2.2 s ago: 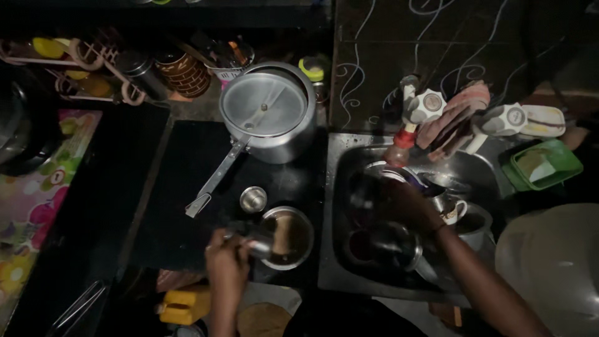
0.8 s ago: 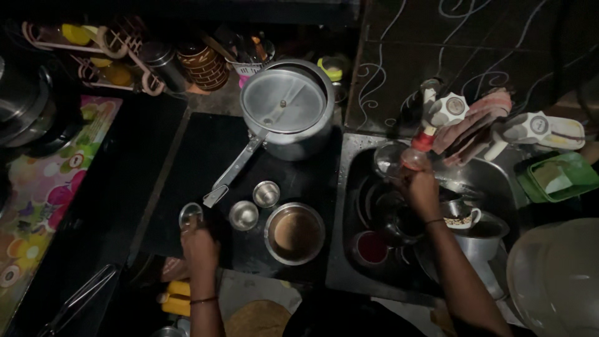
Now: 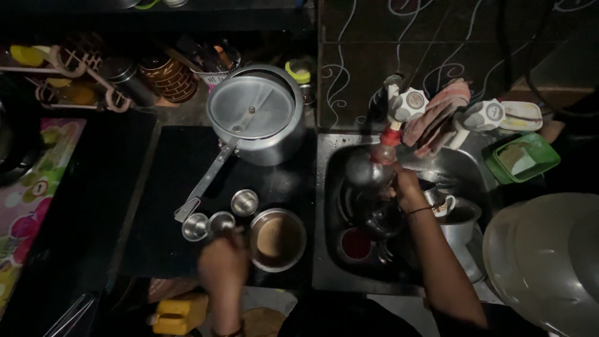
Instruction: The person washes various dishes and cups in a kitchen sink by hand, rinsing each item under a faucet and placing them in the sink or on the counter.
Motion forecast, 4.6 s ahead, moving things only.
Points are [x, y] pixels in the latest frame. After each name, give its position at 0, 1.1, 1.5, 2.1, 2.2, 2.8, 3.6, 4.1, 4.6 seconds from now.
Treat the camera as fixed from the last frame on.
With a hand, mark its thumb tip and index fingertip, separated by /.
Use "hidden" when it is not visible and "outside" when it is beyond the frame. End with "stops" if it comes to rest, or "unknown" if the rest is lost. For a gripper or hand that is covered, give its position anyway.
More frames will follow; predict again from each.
small round steel pot: [367, 170] [374, 188] [376, 171] [373, 170] [372, 166] [371, 170] [386, 177] [402, 199] [376, 208]
round steel pot: [379, 216] [343, 195] [341, 195] [352, 194] [354, 192] [351, 198] [338, 206] [340, 217] [334, 251]
left hand: [240, 235]/[239, 245] [331, 178]/[329, 170] [330, 184]/[327, 174] [340, 185]/[336, 181] [340, 183]/[337, 179] [339, 178]/[337, 171] [343, 179]/[333, 176] [364, 189]/[371, 190] [363, 208]/[374, 200]
right hand: [392, 161]/[384, 169] [365, 204]/[369, 198] [376, 188]/[373, 183] [379, 181]/[381, 183] [375, 178]/[377, 179] [372, 185]/[376, 180] [394, 172]/[389, 173] [406, 172]/[397, 172] [389, 198]/[391, 196]

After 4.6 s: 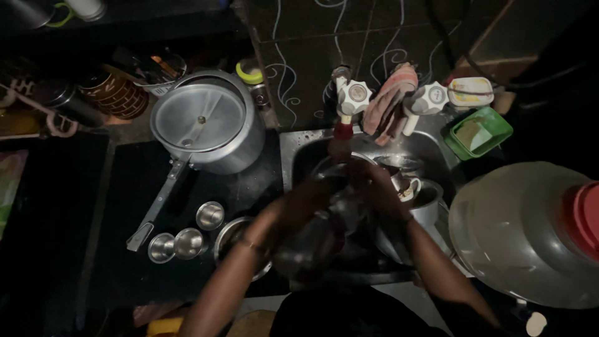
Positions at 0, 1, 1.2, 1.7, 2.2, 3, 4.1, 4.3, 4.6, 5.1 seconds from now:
small round steel pot: [341, 198] [97, 165] [122, 166] [142, 176] [142, 167] stops
round steel pot: [305, 248] [105, 225] [121, 224] [130, 230] [129, 213] stops
white mug with pink inside: [327, 234] [324, 226] [324, 216] [321, 216] [327, 214] [329, 220] [19, 257] [34, 238] [67, 240] [91, 234]
small steel cup: [388, 180] [388, 180] [388, 180] [388, 180] [388, 180] [388, 180] [385, 184] [386, 181] [375, 170] [327, 163]
left hand: [326, 201]/[337, 192] [119, 201]/[109, 182] [142, 201]/[131, 182] [150, 213]/[143, 189] [124, 221]/[108, 176] [104, 248]/[73, 240] [97, 251]/[85, 258] [73, 247]/[66, 258] [80, 238]/[76, 252] [46, 233]/[36, 237]
right hand: [355, 186]/[357, 183] [333, 228]/[331, 204] [338, 209]/[334, 198] [344, 210]/[334, 202] [355, 208]/[346, 199] [346, 194]/[336, 194] [392, 188]/[393, 177] [397, 181]/[401, 183] [372, 172]/[374, 165] [336, 164]/[332, 158]

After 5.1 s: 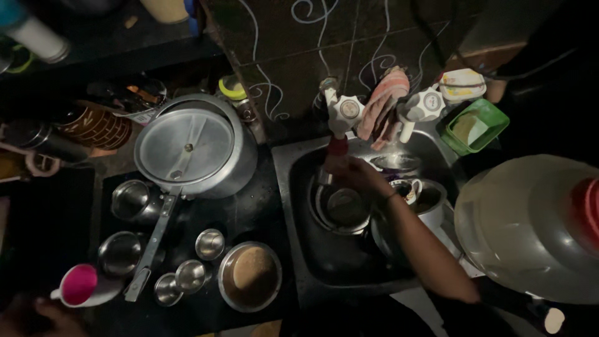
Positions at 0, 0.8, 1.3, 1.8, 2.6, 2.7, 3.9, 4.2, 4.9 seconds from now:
small steel cup: [329, 175] [336, 168] [336, 168] [334, 169] [333, 171] [333, 171] [336, 172] [339, 174] [342, 167]
left hand: [40, 300]/[30, 305] [343, 172]/[342, 167] [339, 168]/[337, 166] [329, 166]/[334, 166] [323, 161]/[334, 158] [324, 166]/[333, 159] [336, 167]/[338, 168] [343, 180]/[340, 171] [341, 183]/[346, 173]
right hand: [338, 174]/[334, 167] [339, 189]/[331, 172] [334, 177]/[329, 171] [344, 165]/[340, 153] [329, 192]/[326, 180] [328, 194]/[324, 183] [326, 186]/[326, 166] [334, 188]/[327, 172] [354, 176]/[347, 150]

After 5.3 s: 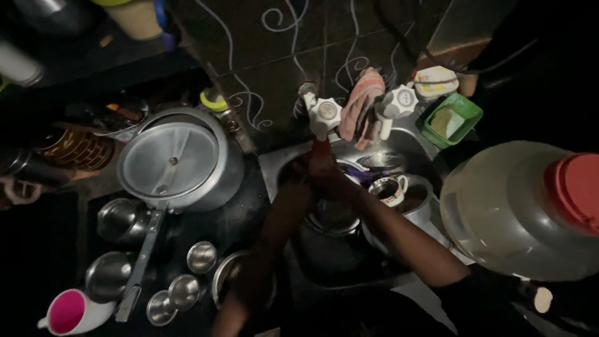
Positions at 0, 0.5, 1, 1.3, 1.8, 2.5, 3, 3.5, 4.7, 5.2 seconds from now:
small steel cup: [309, 176] [313, 201] [299, 220] [242, 224] [173, 236] [178, 245] stops
small steel cup with handle: [385, 189] [385, 189] [383, 191] [382, 192] [380, 193] [380, 194] [345, 174] [325, 176] [325, 177] [320, 180]
left hand: [312, 201]/[310, 200] [311, 217]/[320, 199] [303, 222]/[303, 219] [242, 224]/[243, 224] [180, 241]/[181, 237] [224, 231]/[215, 228] [314, 206]/[310, 186] [328, 194]/[325, 172] [332, 179]/[331, 167] [322, 190]/[322, 175]
right hand: [319, 177]/[307, 166] [318, 166]/[311, 168] [327, 174]/[320, 168] [344, 193]/[326, 179] [391, 191]/[384, 187] [380, 177]/[382, 177] [352, 174]/[350, 169] [333, 165]/[337, 158] [315, 179]/[316, 175] [339, 175]/[330, 170]

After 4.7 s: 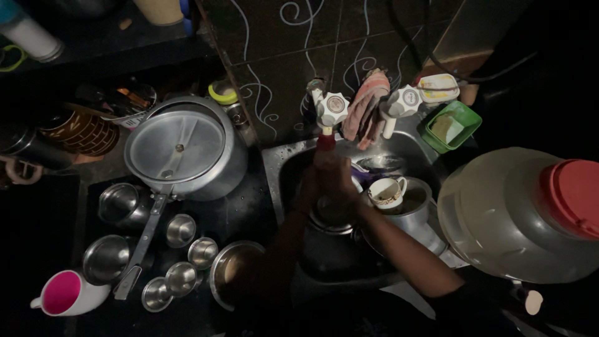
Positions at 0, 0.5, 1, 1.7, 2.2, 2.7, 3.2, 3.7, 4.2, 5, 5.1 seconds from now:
small steel cup with handle: [326, 172] [321, 175] [315, 175] [303, 181] [226, 270] [215, 279] [292, 191] [323, 166] [326, 174] [321, 190] [317, 196]
white patterned teacup: [387, 194] [387, 194] [387, 194] [387, 194] [387, 194] [387, 194] [387, 194] [387, 194] [387, 194] [374, 200] [372, 202]
left hand: [331, 176]/[330, 165] [321, 187]/[322, 171] [318, 179]/[313, 162] [312, 191]/[307, 175] [231, 278]/[224, 253] [208, 284]/[215, 258] [295, 203]/[285, 184] [333, 172]/[331, 162] [332, 171]/[335, 165] [319, 180]/[326, 170] [320, 184]/[326, 174]
right hand: [316, 174]/[317, 170] [339, 171]/[331, 166] [332, 176]/[321, 169] [326, 168]/[322, 161] [326, 162]/[322, 161] [320, 169]/[320, 172] [325, 166]/[319, 166] [335, 165]/[334, 165] [324, 172]/[319, 168] [395, 195]/[393, 192] [398, 206]/[397, 202]

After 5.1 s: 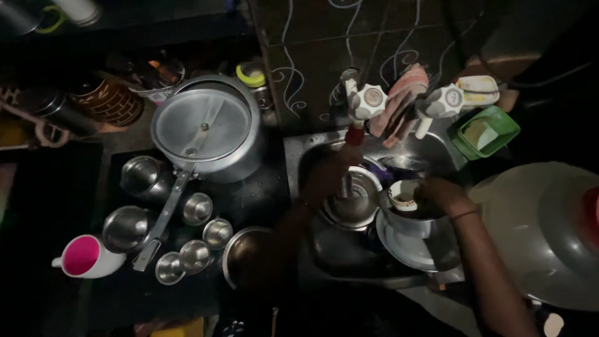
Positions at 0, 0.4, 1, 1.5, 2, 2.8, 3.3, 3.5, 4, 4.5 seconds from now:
small steel cup with handle: [343, 183] [321, 183] [204, 293] [121, 284] [127, 285] stops
white patterned teacup: [404, 196] [402, 197] [369, 181] [348, 174] [339, 175] [345, 179] [343, 186] [341, 184] [350, 186] [332, 175]
left hand: [345, 171]/[352, 161] [330, 184]/[333, 176] [195, 298]/[200, 268] [130, 286]/[130, 279] [175, 257]/[168, 259] [338, 175]/[346, 173] [335, 174]/[348, 171] [334, 175]/[346, 173] [336, 175]/[347, 174] [331, 175]/[340, 174]
right hand: [421, 202]/[420, 198] [420, 195]/[416, 187] [389, 174]/[386, 164] [361, 176]/[355, 167] [350, 174]/[354, 166] [349, 173]/[352, 174] [344, 193]/[338, 191] [343, 194]/[338, 185] [349, 164]/[346, 163] [358, 166]/[354, 166]

